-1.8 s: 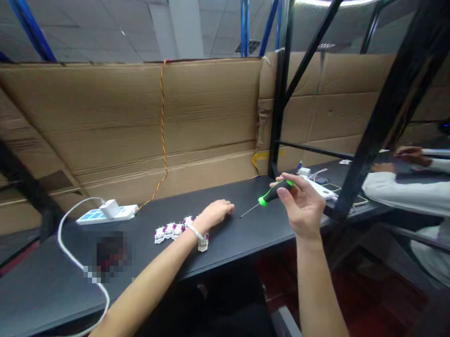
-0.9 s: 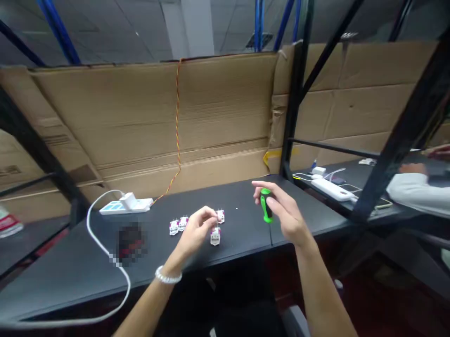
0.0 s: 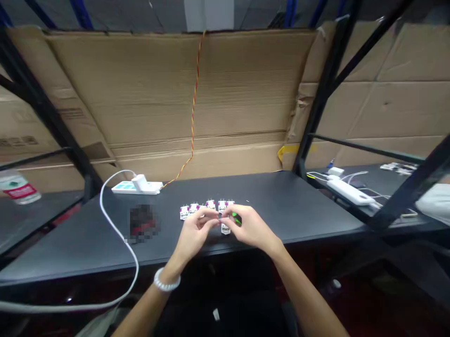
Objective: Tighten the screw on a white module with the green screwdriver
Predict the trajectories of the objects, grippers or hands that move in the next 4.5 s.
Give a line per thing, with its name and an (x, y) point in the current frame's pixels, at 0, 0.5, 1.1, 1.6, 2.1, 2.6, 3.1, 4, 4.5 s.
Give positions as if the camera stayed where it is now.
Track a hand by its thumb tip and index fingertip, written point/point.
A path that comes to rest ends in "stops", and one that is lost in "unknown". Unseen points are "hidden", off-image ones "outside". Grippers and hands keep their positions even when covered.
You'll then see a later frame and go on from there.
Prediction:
green and black screwdriver: (236, 217) (233, 219) (232, 222) (254, 209) (260, 211) (268, 213) (247, 204) (231, 208) (223, 209)
left hand: (219, 220)/(218, 217) (218, 219)/(220, 223) (221, 221)/(220, 228) (221, 224)/(224, 229) (223, 226)/(226, 233) (222, 229)/(226, 233) (224, 234)/(227, 236) stops
right hand: (223, 220)/(223, 223) (223, 221)/(222, 224) (223, 222)/(221, 225) (239, 205)/(238, 211) (250, 197)/(244, 206) (268, 200)/(262, 188) (251, 199)/(253, 179) (232, 204)/(227, 182) (218, 203)/(214, 186)

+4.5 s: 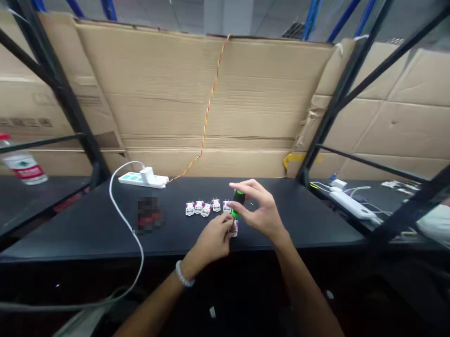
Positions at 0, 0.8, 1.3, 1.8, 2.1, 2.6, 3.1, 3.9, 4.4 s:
right hand: (232, 202)/(229, 185) (236, 202)/(233, 188) (239, 202)/(230, 183) (231, 202)/(228, 188) (238, 198)/(233, 178) (231, 202)/(230, 189) (236, 200)/(233, 184) (234, 203)/(228, 188) (242, 201)/(230, 184)

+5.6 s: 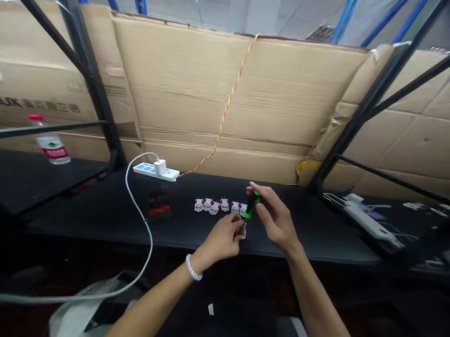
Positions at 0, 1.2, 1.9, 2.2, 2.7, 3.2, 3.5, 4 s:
green and black screwdriver: (250, 209) (324, 211) (326, 209) (320, 209) (308, 210) (305, 211) stops
white and pink module: (243, 230) hidden (229, 223) stops
left hand: (237, 236)/(242, 238) (253, 214)/(258, 215) (253, 204)/(258, 207) (247, 201)/(249, 205) (227, 222)/(232, 227) (231, 220)/(234, 228) stops
right hand: (255, 203)/(248, 187) (350, 203)/(358, 191) (347, 201)/(355, 191) (340, 200)/(348, 189) (323, 201)/(329, 189) (319, 202)/(324, 190) (317, 202)/(323, 189) (314, 202)/(320, 189)

